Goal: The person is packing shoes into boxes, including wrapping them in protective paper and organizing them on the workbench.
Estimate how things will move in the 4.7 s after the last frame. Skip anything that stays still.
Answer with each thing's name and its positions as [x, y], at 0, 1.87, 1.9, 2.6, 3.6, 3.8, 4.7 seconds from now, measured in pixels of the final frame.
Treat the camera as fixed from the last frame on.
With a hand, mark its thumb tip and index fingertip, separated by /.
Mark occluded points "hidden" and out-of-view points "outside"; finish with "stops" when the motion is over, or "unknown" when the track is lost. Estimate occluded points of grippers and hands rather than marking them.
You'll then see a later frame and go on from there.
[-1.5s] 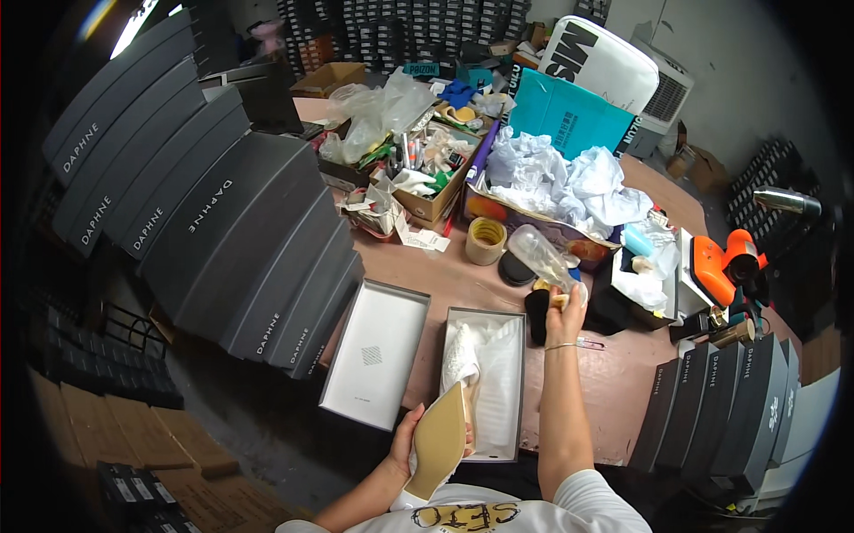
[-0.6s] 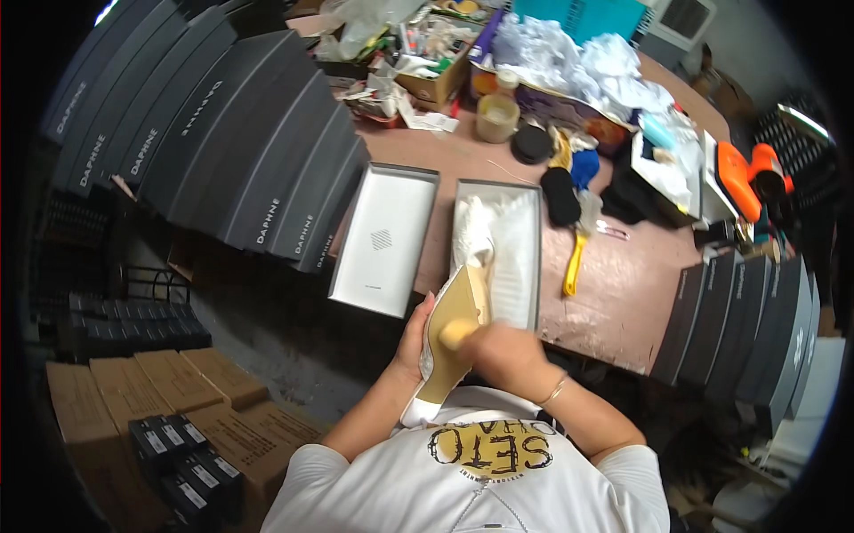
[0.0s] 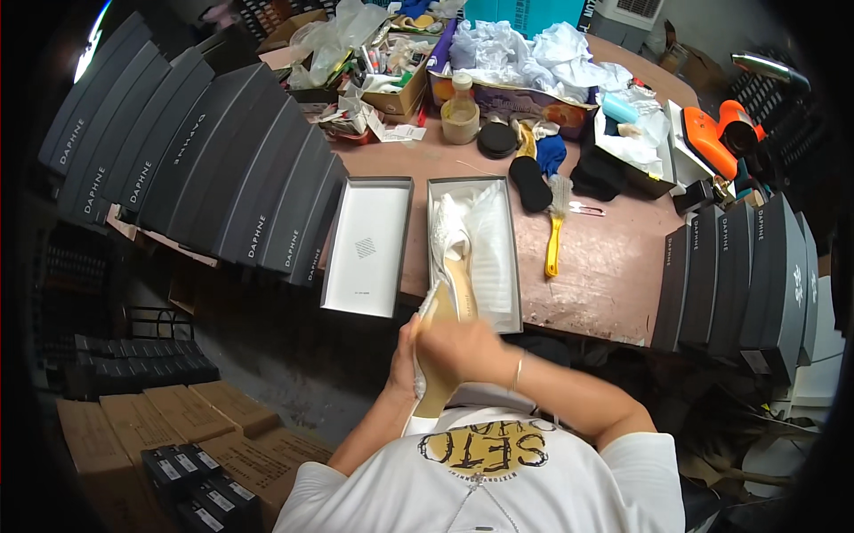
white heeled mule shoe: [434, 360] [379, 216] [380, 218] [363, 228] [363, 228] [363, 228] [367, 208]
white heeled mule shoe: [454, 256] [454, 255] [453, 256] [429, 313] [441, 329] [436, 345] [430, 265]
small yellowish cleaning sponge: hidden hidden hidden [480, 315] [419, 355] [442, 298] [571, 161]
left hand: [401, 319]/[442, 319] [387, 231]/[374, 210] [381, 233]/[374, 216] [399, 279]/[443, 272] [413, 299]/[449, 296] [413, 299]/[452, 298] [376, 212]/[396, 207]
right hand: [433, 347]/[438, 343] [441, 258]/[446, 259] [442, 258]/[446, 258] [470, 318]/[465, 312] [428, 372]/[428, 367] [446, 326]/[449, 325] [459, 303]/[433, 301]

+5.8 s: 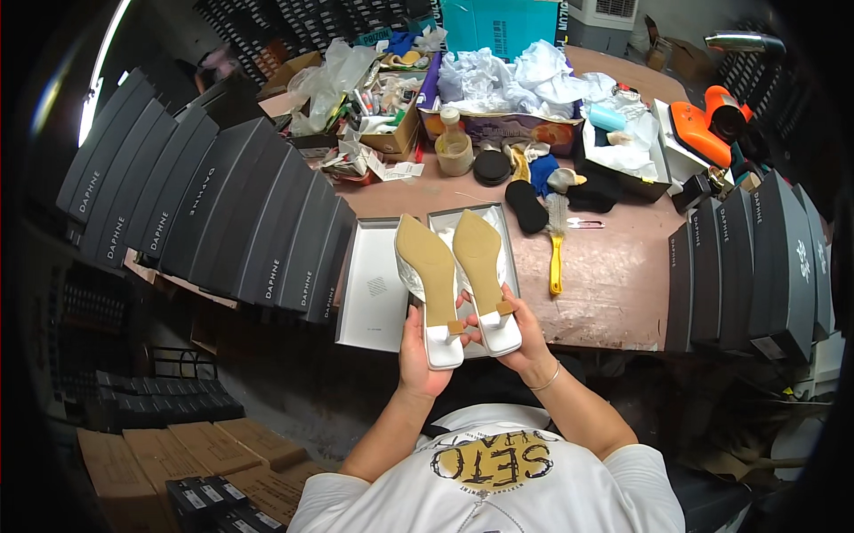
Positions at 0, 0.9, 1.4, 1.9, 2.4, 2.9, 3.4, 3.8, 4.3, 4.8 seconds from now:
white heeled mule shoe: [430, 286] [422, 273] [374, 267] [379, 273] stops
white heeled mule shoe: [483, 280] [598, 243] [603, 271] [603, 271] [603, 271] [603, 271] [600, 267] [519, 331] [509, 318] [529, 293]
white protective shoe bag: hidden hidden [458, 257] [466, 252] [439, 227] [461, 247] [461, 261] [469, 248] [482, 262] [510, 268]
striped white tissue paper: [504, 260] [504, 260] [504, 260] [510, 268] [481, 299] [475, 329] stops
left hand: [409, 308]/[446, 290] [408, 301]/[431, 287] [412, 293]/[400, 270] [483, 283]/[479, 265] [388, 240]/[391, 226] [417, 278]/[409, 254] [422, 278]/[426, 266] [450, 258]/[445, 243] [450, 283]/[451, 264] [523, 343]/[545, 322]
right hand: [507, 292]/[484, 275] [596, 292]/[596, 269] [466, 295]/[458, 265] [530, 281]/[532, 275] [487, 269]/[485, 247] [472, 294]/[479, 262] [602, 303]/[623, 262] [572, 378]/[543, 350] [542, 321]/[517, 307] [553, 302]/[533, 284]

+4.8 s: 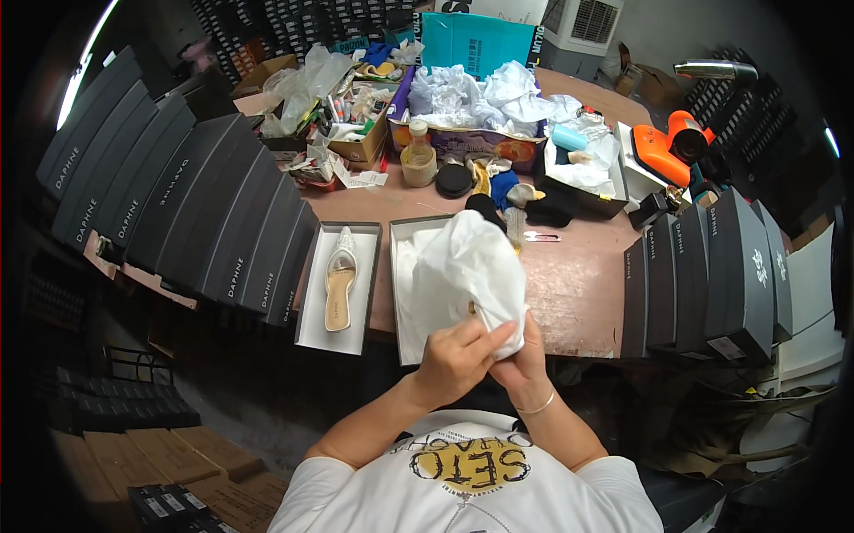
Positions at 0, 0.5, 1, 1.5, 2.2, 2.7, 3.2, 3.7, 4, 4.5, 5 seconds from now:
white heeled mule shoe: [340, 280] [340, 280] [340, 280] [340, 280] [340, 280] [340, 280] [340, 280] [340, 280] [340, 280] [344, 279] [376, 341]
white heeled mule shoe: [487, 300] [501, 329] [496, 348] [505, 338] [567, 287] hidden hidden hidden hidden hidden hidden
white protective shoe bag: [470, 273] [476, 285] [476, 289] [481, 276] [565, 283] [554, 299] stops
white protective shoe bag: hidden hidden hidden hidden hidden [432, 306] [408, 286] [359, 306] [296, 371] [321, 354] [328, 310]
striped white tissue paper: [420, 313] [420, 313] [420, 313] [420, 313] [420, 313] [487, 273] stops
left hand: [483, 346]/[504, 324] [459, 295]/[467, 278] [467, 295]/[469, 284] [478, 325]/[491, 306] [438, 277]/[419, 239] [467, 251]/[465, 219] [400, 269]/[414, 261] [380, 366]/[346, 328] [232, 376]/[234, 368] [283, 339]/[280, 333] [344, 336]/[342, 321]
right hand: [511, 308]/[491, 291] [550, 339]/[514, 332] [544, 359]/[499, 342] [541, 347]/[500, 331] [552, 298]/[557, 278] [454, 309]/[459, 269] [433, 315]/[430, 280] [364, 301]/[366, 316] [366, 377]/[381, 362] [352, 304]/[351, 272] [408, 349]/[385, 333]

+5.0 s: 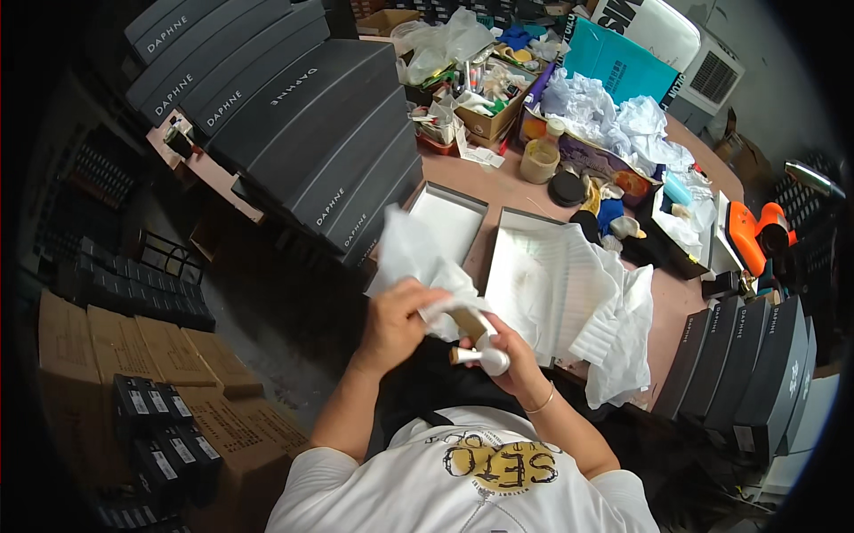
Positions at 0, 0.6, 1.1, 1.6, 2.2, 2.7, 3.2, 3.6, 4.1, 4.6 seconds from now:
white heeled mule shoe: [460, 320] [490, 324] [470, 279] [463, 271] [483, 285] [508, 271] [406, 248] [634, 295] [686, 307] [699, 295]
white protective shoe bag: [424, 273] [434, 277] [460, 272] [463, 285] [479, 298] [500, 280] [399, 250] [618, 307] [666, 316] [668, 296]
striped white tissue paper: [583, 293] [583, 293] [583, 293] [583, 293] [583, 293] [583, 293] [583, 293] [583, 293] [573, 295] [469, 266]
left hand: [438, 306]/[445, 291] [461, 320]/[469, 304] [496, 371]/[516, 353] [506, 359]/[503, 343] [409, 271]/[410, 256] [499, 376]/[490, 380] [380, 293]/[363, 270] [528, 337]/[540, 300] [533, 327]/[524, 320] [436, 230]/[442, 223]
right hand: [492, 339]/[468, 313] [527, 322]/[493, 302] [459, 326]/[457, 288] [456, 352]/[452, 316] [475, 331]/[480, 291] [484, 304]/[508, 263] [446, 364]/[459, 306] [616, 308]/[614, 293] [655, 332]/[662, 314] [660, 314]/[646, 299]

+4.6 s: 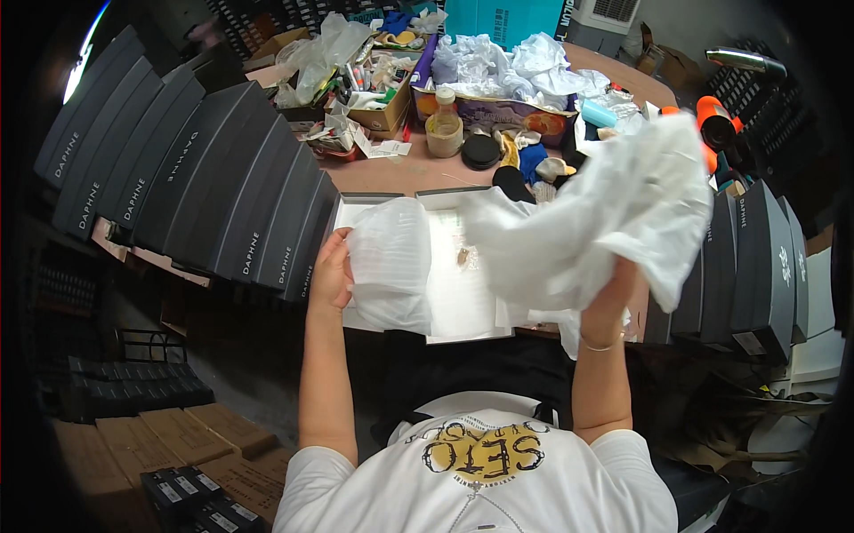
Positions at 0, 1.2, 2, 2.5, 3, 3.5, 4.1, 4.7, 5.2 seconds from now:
white heeled mule shoe: [640, 213] [440, 266] hidden hidden hidden hidden hidden hidden hidden
gray shoebox lid with white emblem: [363, 260] [363, 260] [363, 260] [363, 260] [363, 260] [363, 260] [363, 260] [349, 263] [459, 232]
white protective shoe bag: [567, 326] [567, 326] [567, 326] [594, 280] [624, 261] [404, 307] [454, 267] [444, 251] hidden
white protective shoe bag: [600, 227] [439, 261] [435, 252] [443, 244] [443, 244] [443, 244] hidden hidden hidden
striped white tissue paper: [392, 264] [388, 269] [514, 263] [516, 262] [496, 257] [511, 262] [511, 262] [448, 271] hidden
left hand: [353, 239]/[358, 230] [345, 235]/[351, 220] [452, 314]/[443, 286] [495, 278]/[500, 259] [528, 243]/[545, 267] [376, 323]/[365, 272] [470, 262]/[451, 252] [387, 298]/[376, 290] [411, 306]/[412, 289]
right hand: [605, 246]/[584, 236] [443, 305]/[452, 296] [548, 196]/[551, 196] [612, 323]/[624, 288] [592, 216]/[575, 195] [505, 346]/[471, 308] [470, 333]/[468, 305] [432, 316]/[431, 246] [511, 250]/[501, 232]

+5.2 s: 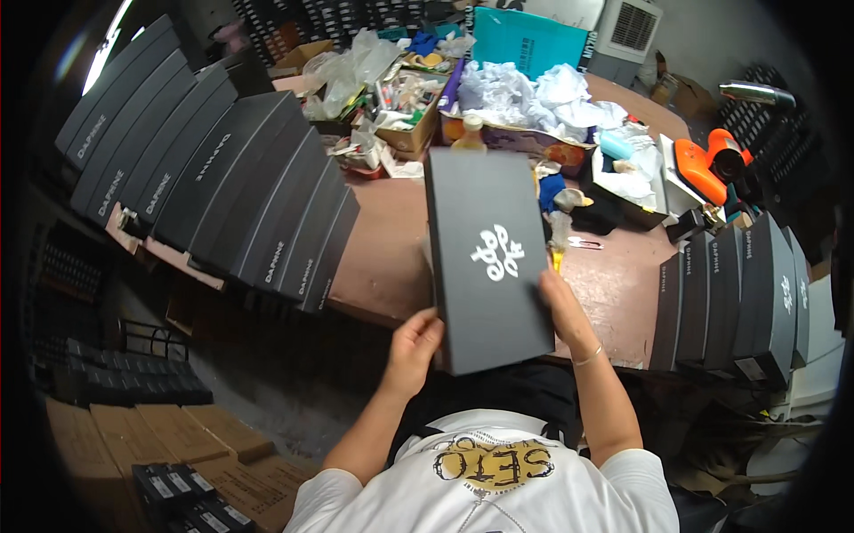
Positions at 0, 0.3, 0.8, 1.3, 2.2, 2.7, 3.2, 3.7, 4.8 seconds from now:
gray shoebox base: [480, 286] [469, 294] [523, 230] [833, 287] [808, 304] stops
gray shoebox lid with white emblem: [494, 259] [468, 284] [510, 204] hidden [819, 293] stops
gray DAPHNE shoebox base: [240, 179] [240, 179] [240, 179] [240, 179] [240, 179] [251, 177] [330, 196] [447, 280] [506, 288]
gray DAPHNE shoebox lid: [212, 156] [212, 156] [212, 156] [212, 156] [212, 156] [219, 154] [301, 145] [451, 256] [390, 301]
left hand: [435, 325]/[435, 309] [433, 299]/[426, 291] [486, 257]/[522, 244] [673, 395]/[710, 323] [472, 370]/[473, 359] [460, 365]/[459, 352] [378, 317]/[386, 298] [387, 277]/[398, 272] [381, 303]/[365, 277]
right hand: [533, 277]/[523, 260] [494, 291]/[507, 291] [642, 331]/[635, 272] unknown

